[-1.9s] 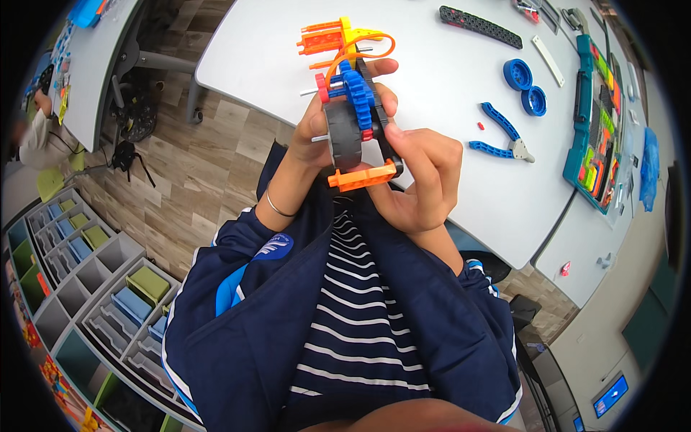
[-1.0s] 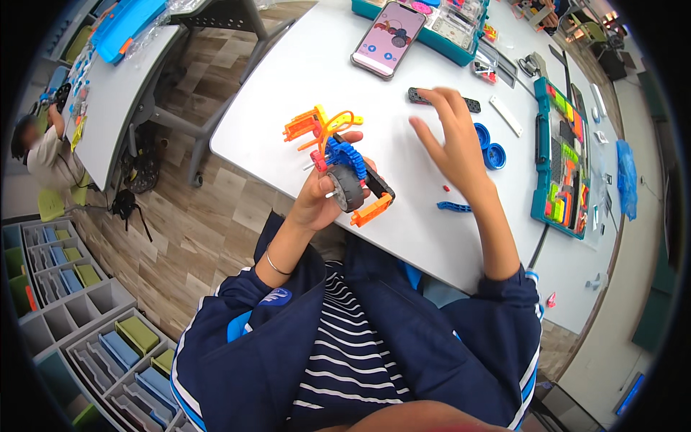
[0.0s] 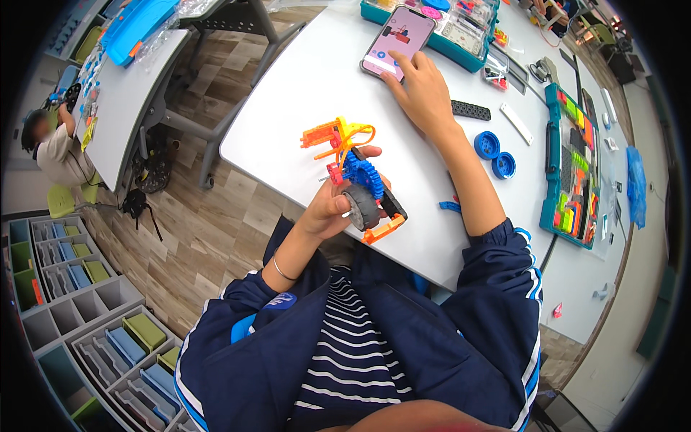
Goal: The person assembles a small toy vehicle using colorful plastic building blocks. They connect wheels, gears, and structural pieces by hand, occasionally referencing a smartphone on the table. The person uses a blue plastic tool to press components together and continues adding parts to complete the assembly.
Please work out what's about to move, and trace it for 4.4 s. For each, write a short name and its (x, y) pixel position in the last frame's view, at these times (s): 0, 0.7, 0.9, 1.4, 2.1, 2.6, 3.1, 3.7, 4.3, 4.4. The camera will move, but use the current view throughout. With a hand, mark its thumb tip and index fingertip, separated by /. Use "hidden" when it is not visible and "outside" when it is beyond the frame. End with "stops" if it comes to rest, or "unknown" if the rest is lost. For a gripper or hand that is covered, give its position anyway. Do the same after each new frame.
right hand: (384, 77)/(394, 54) (383, 77)/(393, 55) (383, 78)/(392, 54) (397, 67)/(406, 56) (397, 72)/(403, 58) (406, 69)/(401, 57) stops

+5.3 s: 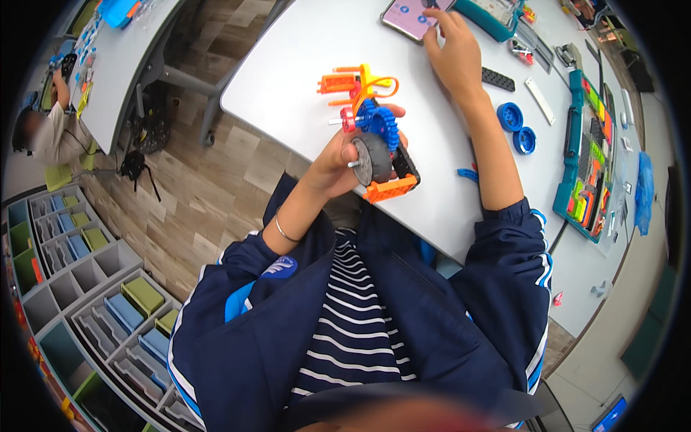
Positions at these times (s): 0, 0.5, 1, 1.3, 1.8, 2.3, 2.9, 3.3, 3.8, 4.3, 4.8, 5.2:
toy vehicle assembly with wheel and gears: (368, 132) (364, 129) (359, 128) (357, 131) (359, 128) (360, 130) (363, 133) (364, 133) (351, 139) (349, 150) (391, 166) (424, 184)
left hand: (347, 150)/(398, 108) (317, 132)/(399, 111) (312, 117)/(391, 107) (305, 111)/(380, 106) (313, 112)/(379, 110) (305, 110)/(390, 107) (315, 124)/(384, 115) (324, 127)/(391, 113) (309, 114)/(404, 124) (345, 123)/(378, 140) (349, 152)/(405, 154) (412, 182)/(433, 164)
right hand: (432, 29)/(428, 16) (436, 30)/(431, 17) (383, 79)/(368, 68) (365, 131)/(360, 112) (377, 107)/(364, 97) (380, 94)/(367, 88) (387, 128)/(376, 110) (386, 135)/(377, 109) (395, 118)/(355, 97) (390, 140)/(350, 123) (432, 160)/(397, 145) (464, 187)/(432, 171)

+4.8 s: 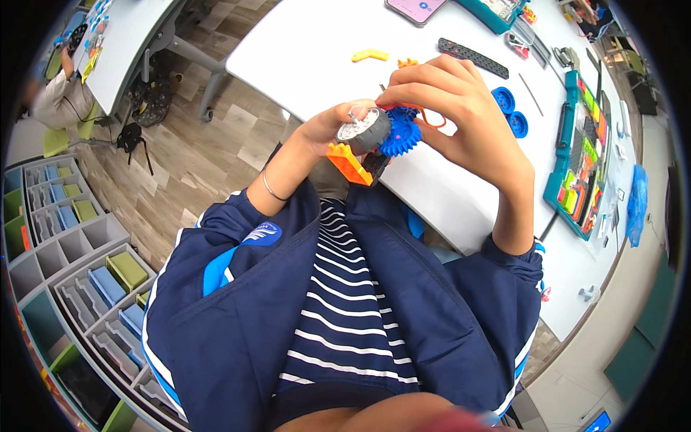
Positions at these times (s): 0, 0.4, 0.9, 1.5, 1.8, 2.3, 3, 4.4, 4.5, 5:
toy vehicle assembly with wheel and gears: (383, 125) (414, 140) (401, 107) (366, 59) (361, 58) (372, 47) (507, 35) (539, 95) (539, 95) (542, 108)
left hand: (343, 108)/(398, 121) (402, 134)/(424, 130) (402, 123)/(405, 102) (373, 74)/(367, 52) (365, 70)/(362, 48) (377, 54)/(375, 39) (521, 46)/(511, 42) (514, 57)/(510, 64) (513, 55)/(508, 60) (461, 56)/(465, 42)
right hand: (423, 122)/(390, 100) (454, 147)/(421, 114) (481, 92)/(470, 53) (427, 27)/(423, 7) (427, 26)/(430, 5) (422, 26)/(429, 6) (555, 74)/(525, 58) (555, 124)/(551, 117) (557, 125)/(552, 119) (560, 135)/(554, 132)

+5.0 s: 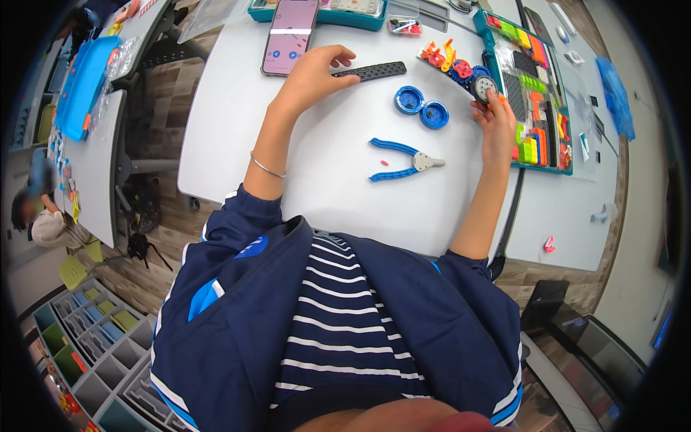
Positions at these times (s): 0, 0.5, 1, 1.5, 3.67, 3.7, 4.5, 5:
toy vehicle assembly with wheel and gears: (461, 72) (460, 77) (460, 79) (456, 92) stops
left hand: (355, 75)/(353, 57) (340, 73)/(343, 56) (276, 58)/(287, 38) (294, 56)/(269, 32) (297, 56)/(273, 39) (297, 56)/(272, 39) (296, 52)/(271, 35) (288, 49)/(270, 33)
right hand: (490, 90)/(485, 89) (493, 96)/(487, 94) (492, 98)/(487, 97) (490, 105)/(484, 102) (489, 108)/(480, 108) stops

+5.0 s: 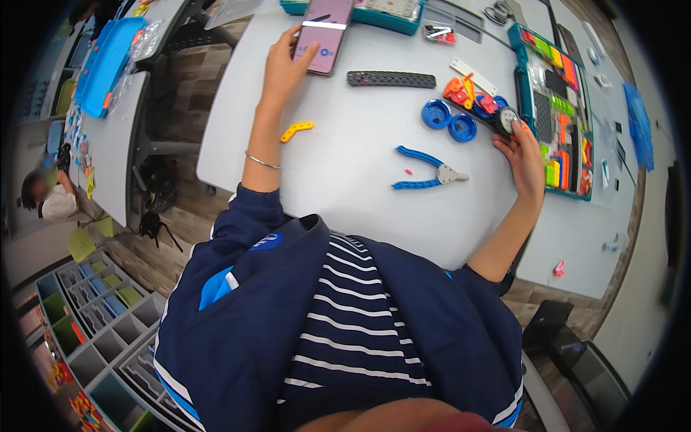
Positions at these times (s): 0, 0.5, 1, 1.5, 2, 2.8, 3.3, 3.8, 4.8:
toy vehicle assembly with wheel and gears: (483, 104) (491, 102) (480, 102) (474, 102) (468, 105) stops
long black perforated plate: (391, 79) (391, 79) (390, 75) (409, 61) (427, 91) (387, 110) stops
left hand: (319, 45)/(302, 27) (342, 55)/(336, 30) (366, 81)/(364, 64) (376, 73)/(378, 52) (398, 97)/(401, 77) (319, 52)/(320, 36) (325, 51)/(291, 29) (318, 51)/(293, 35) (294, 26)/(303, 21)
right hand: (516, 122)/(507, 121) (521, 120)/(512, 119) (512, 118)/(505, 117) (505, 117)/(502, 112) (491, 120)/(492, 110) stops

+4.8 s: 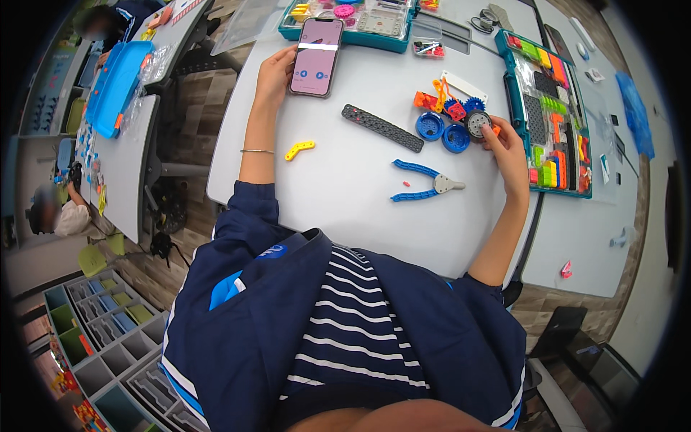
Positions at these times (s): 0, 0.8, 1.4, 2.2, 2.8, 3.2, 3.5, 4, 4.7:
long black perforated plate: (382, 127) (382, 127) (382, 128) (293, 108) (312, 131) (361, 158) (373, 164) (380, 165) (357, 180)
yellow bent beam: (299, 148) (299, 148) (299, 148) (299, 148) (313, 145) (364, 122) (374, 131) (373, 133) (391, 137)
smartphone: (316, 57) (287, 60) stops
left hand: (293, 51)/(301, 46) (312, 73)/(310, 53) (355, 132)/(358, 113) (262, 134)/(258, 114) (269, 149)/(267, 124) (308, 148)/(316, 124) (328, 145)/(339, 129) (345, 143)/(351, 132) (317, 150)/(328, 138)
right hand: (483, 126)/(484, 119) (483, 126)/(486, 117) (484, 130)/(489, 117) (503, 123)/(512, 113) (312, 152)/(310, 137) (365, 117)/(354, 110) (370, 132)/(371, 125) (370, 130)/(370, 136) (387, 130)/(398, 126)

